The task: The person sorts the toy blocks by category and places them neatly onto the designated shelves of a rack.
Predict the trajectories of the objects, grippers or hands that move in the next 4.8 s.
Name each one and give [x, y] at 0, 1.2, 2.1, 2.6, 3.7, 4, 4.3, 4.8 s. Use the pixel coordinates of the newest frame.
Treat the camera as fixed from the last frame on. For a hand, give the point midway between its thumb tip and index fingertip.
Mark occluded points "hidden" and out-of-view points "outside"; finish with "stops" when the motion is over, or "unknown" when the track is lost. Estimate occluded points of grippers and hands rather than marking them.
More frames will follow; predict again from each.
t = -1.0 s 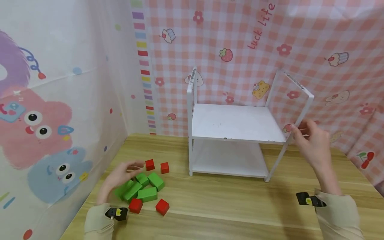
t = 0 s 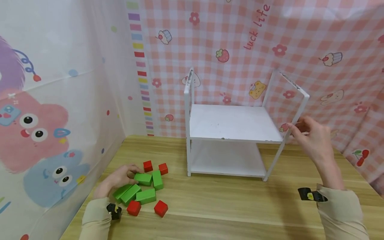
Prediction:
green rectangular block: [143, 179] [218, 149] [256, 129] [265, 128] stops
left hand: [143, 176] [212, 150] [256, 133] [263, 132] [199, 161] [175, 163] [164, 167] [163, 177]

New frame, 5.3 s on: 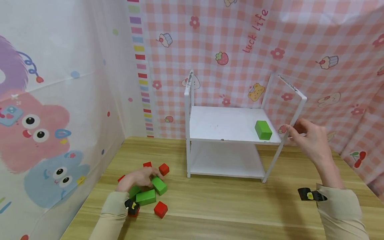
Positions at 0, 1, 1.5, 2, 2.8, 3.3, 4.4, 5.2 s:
green rectangular block: [159, 185] [186, 177] [218, 164] [238, 137] [247, 131] [248, 131] stops
left hand: [158, 181] [184, 174] [214, 163] [233, 139] [244, 132] [243, 133] [244, 140] [181, 175]

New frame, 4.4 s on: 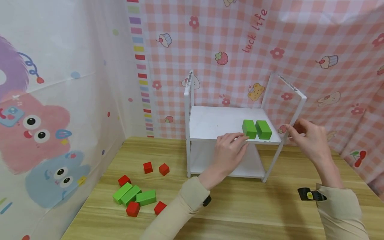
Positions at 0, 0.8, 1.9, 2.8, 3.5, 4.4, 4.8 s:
green rectangular block: [146, 197] [146, 197] [147, 196] [166, 178] [195, 161] [220, 134] [230, 129]
left hand: [244, 140] [181, 175] [153, 193] [169, 176] [195, 162] [220, 134] [230, 128]

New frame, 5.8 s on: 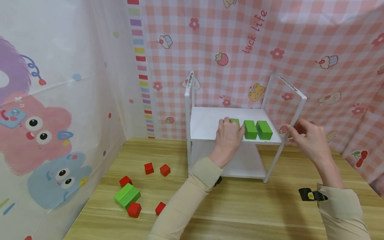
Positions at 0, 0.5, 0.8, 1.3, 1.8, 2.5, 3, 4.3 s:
green rectangular block: [130, 198] [130, 198] [130, 198] [130, 198] [130, 198] [130, 198] [133, 197] [144, 189]
left hand: [237, 129] [236, 125] [235, 126] [220, 146] [178, 163] [142, 185] [145, 189] [146, 185]

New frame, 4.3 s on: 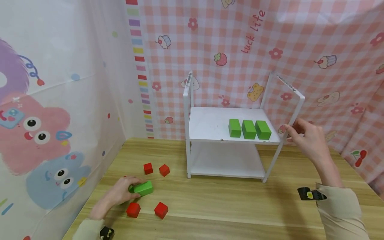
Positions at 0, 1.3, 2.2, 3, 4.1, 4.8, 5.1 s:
green rectangular block: [143, 189] [176, 168] [202, 145] [217, 124] [220, 125] stops
left hand: [145, 186] [174, 168] [199, 148] [218, 125] [223, 127] [192, 144] [169, 159]

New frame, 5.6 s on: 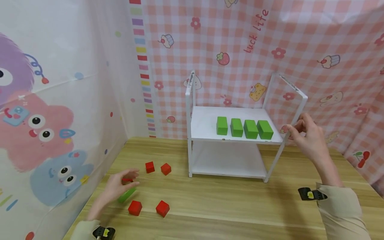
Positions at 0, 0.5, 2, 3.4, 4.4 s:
green rectangular block: [127, 194] [126, 192] [134, 188] [178, 161] [206, 130]
left hand: [142, 174] [133, 183] [136, 185] [177, 162] [207, 132]

